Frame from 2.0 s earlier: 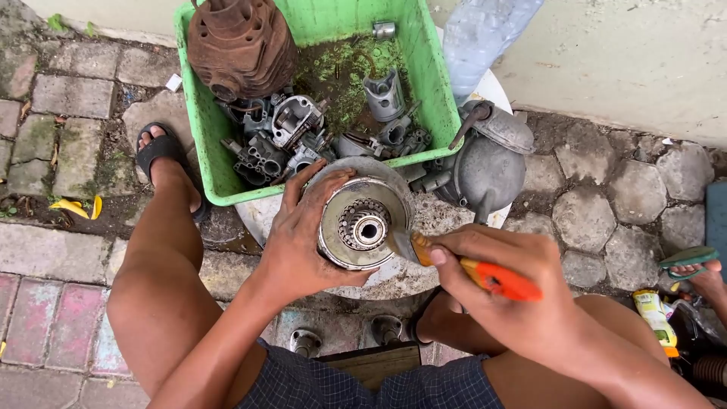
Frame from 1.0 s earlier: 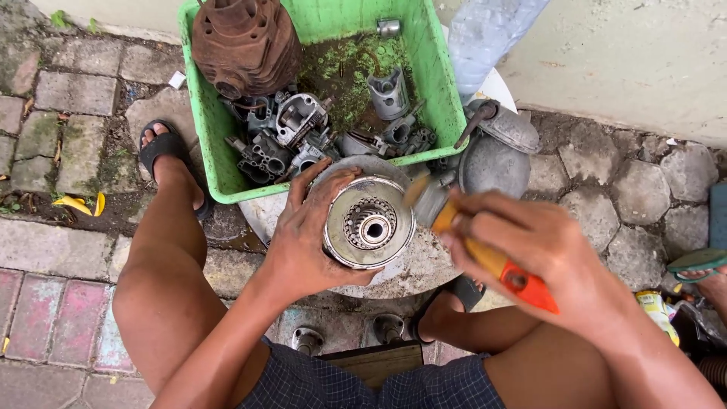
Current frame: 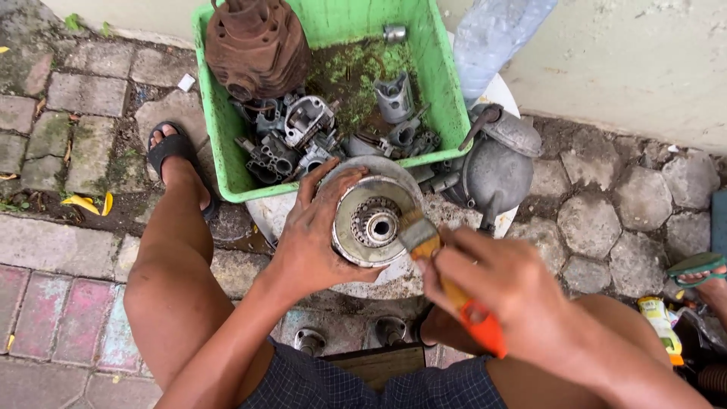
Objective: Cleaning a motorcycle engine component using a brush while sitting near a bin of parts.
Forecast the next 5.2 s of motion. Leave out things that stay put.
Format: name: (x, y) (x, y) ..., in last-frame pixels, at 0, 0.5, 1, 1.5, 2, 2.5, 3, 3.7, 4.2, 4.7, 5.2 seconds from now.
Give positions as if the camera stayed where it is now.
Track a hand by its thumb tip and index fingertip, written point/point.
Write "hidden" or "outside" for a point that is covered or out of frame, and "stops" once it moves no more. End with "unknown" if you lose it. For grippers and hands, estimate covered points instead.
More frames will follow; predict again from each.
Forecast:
round metal clutch assembly: (376, 217) (382, 221) (379, 220) (389, 224) (391, 222) (377, 217) (368, 215) (363, 213) (365, 214) (360, 208) (364, 208)
paintbrush with orange-tipped wooden handle: (451, 283) (445, 308) (454, 289) (495, 248) (470, 230) (452, 246) (450, 253) (452, 257) (452, 326) (449, 285) (445, 248)
left hand: (381, 270)/(358, 176) (399, 278)/(370, 183) (392, 281)/(369, 181) (400, 288)/(384, 194) (402, 278)/(384, 191) (385, 270)/(365, 181) (382, 266)/(341, 176) (364, 249)/(332, 173) (368, 255)/(355, 182) (369, 255)/(349, 177) (381, 264)/(356, 177)
right hand: (431, 266)/(447, 284) (421, 293)/(433, 307) (427, 298)/(429, 301) (459, 249)/(462, 255) (434, 181)/(423, 188) (421, 188)/(439, 181) (418, 207)/(433, 188) (415, 222)/(426, 200) (431, 305)/(424, 282) (356, 374)/(372, 364) (409, 271)/(410, 275)

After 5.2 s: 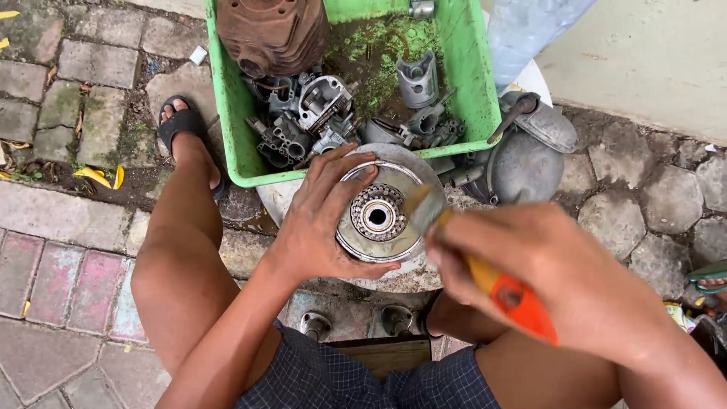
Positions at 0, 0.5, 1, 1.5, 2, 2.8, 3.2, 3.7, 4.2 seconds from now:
paintbrush with orange-tipped wooden handle: (477, 264) (476, 308) (484, 299) (483, 196) (428, 213) (413, 217) (412, 211) (394, 173) (366, 211)
left hand: (399, 268)/(377, 173) (397, 268)/(377, 173) (398, 269)/(376, 174) (394, 266)/(368, 162) (393, 267)/(350, 156) (392, 263)/(340, 149) (394, 264)/(338, 148) (394, 265)/(327, 143) (395, 265)/(335, 144)
right hand: (434, 286)/(435, 291) (450, 305)/(441, 310) (446, 285)/(447, 294) (448, 215)/(431, 196) (398, 212)/(395, 200) (383, 225)/(387, 202) (383, 200)/(395, 194) (347, 185)/(381, 208) (335, 218)/(337, 205)

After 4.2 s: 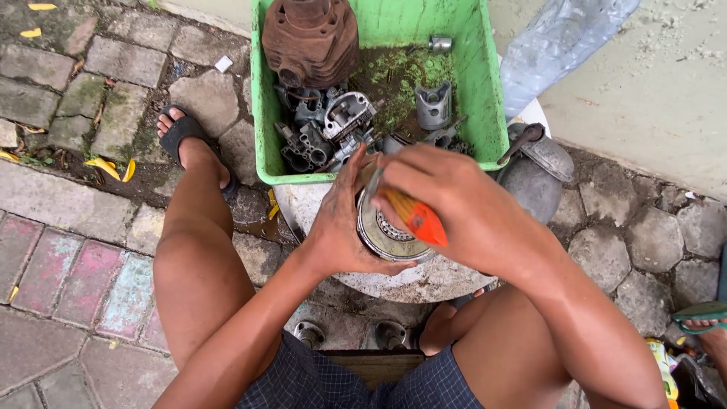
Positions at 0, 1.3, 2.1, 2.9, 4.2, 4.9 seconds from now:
paintbrush with orange-tipped wooden handle: (403, 204) (413, 208) (429, 215) (410, 241) (472, 295) (504, 318)
left hand: (410, 267)/(366, 151) (408, 267)/(367, 159) (409, 267)/(370, 159) (406, 266)/(369, 162) (407, 264)/(380, 166) (407, 264)/(382, 171)
right hand: (375, 208)/(377, 198) (377, 235)/(380, 216) (391, 225)/(384, 200) (380, 242)/(391, 236) (433, 302)/(410, 284) (459, 317)/(437, 304)

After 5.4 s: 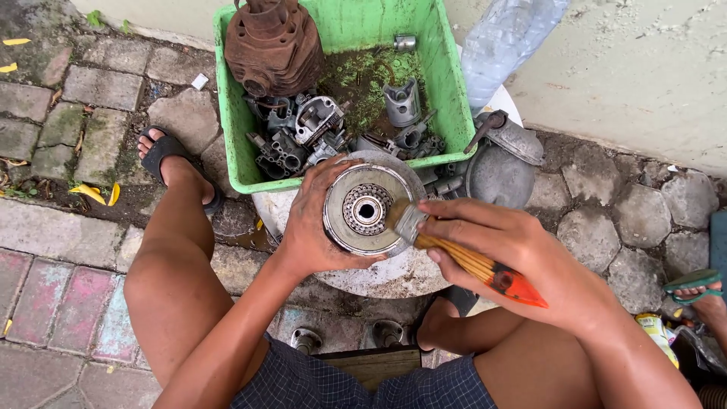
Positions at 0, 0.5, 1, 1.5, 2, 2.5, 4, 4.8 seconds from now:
paintbrush with orange-tipped wooden handle: (466, 256) (462, 240) (462, 247) (459, 258) (472, 240) (474, 236) (436, 293) (444, 287)
left hand: (379, 258)/(344, 168) (378, 258)/(341, 167) (380, 256)/(344, 168) (381, 256)/(349, 163) (388, 252)/(362, 168) (394, 248)/(351, 166) (388, 257)/(349, 165) (388, 256)/(349, 166)
right hand: (431, 266)/(413, 247) (431, 252)/(417, 232) (432, 252)/(420, 230) (429, 264)/(412, 244) (441, 240)/(420, 219) (439, 240)/(414, 215) (401, 271)/(394, 258) (404, 267)/(400, 251)

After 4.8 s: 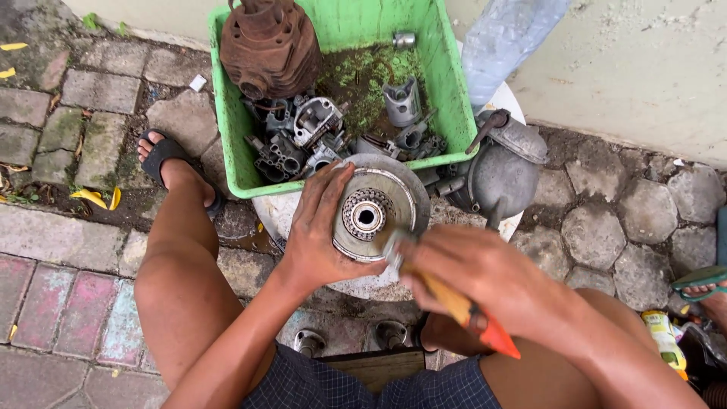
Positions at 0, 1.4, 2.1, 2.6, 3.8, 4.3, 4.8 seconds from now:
paintbrush with orange-tipped wooden handle: (448, 294) (491, 267) (467, 299) (445, 297) (456, 257) (470, 272) (466, 271)
right hand: (407, 274)/(402, 257) (441, 243)/(437, 231) (421, 266)/(428, 272) (404, 276)/(395, 267) (414, 245)/(415, 224) (417, 250)/(415, 233) (413, 260)/(404, 246)

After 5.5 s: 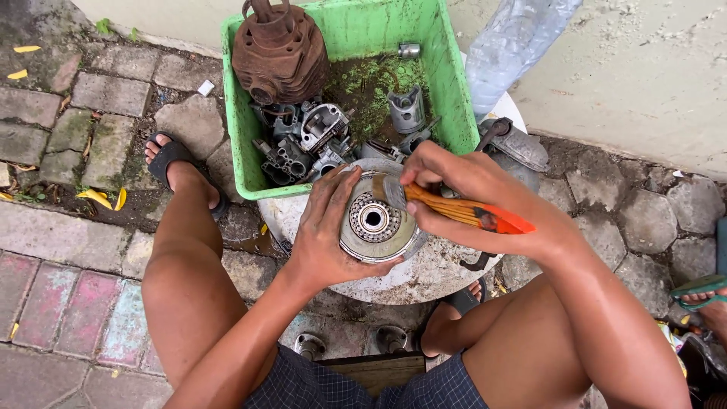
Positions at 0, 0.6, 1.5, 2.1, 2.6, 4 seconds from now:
paintbrush with orange-tipped wooden handle: (451, 208) (437, 187) (438, 194) (334, 236) (331, 231) (383, 259)
left hand: (396, 259)/(354, 174) (395, 260)/(345, 173) (396, 260)/(349, 177) (390, 258)/(359, 207) (396, 262)/(354, 197) (386, 253)/(348, 176)
right hand: (411, 209)/(411, 193) (391, 189)/(404, 190) (387, 193)/(401, 190) (308, 216)/(336, 229) (304, 222)/(324, 230) (344, 268)/(377, 270)

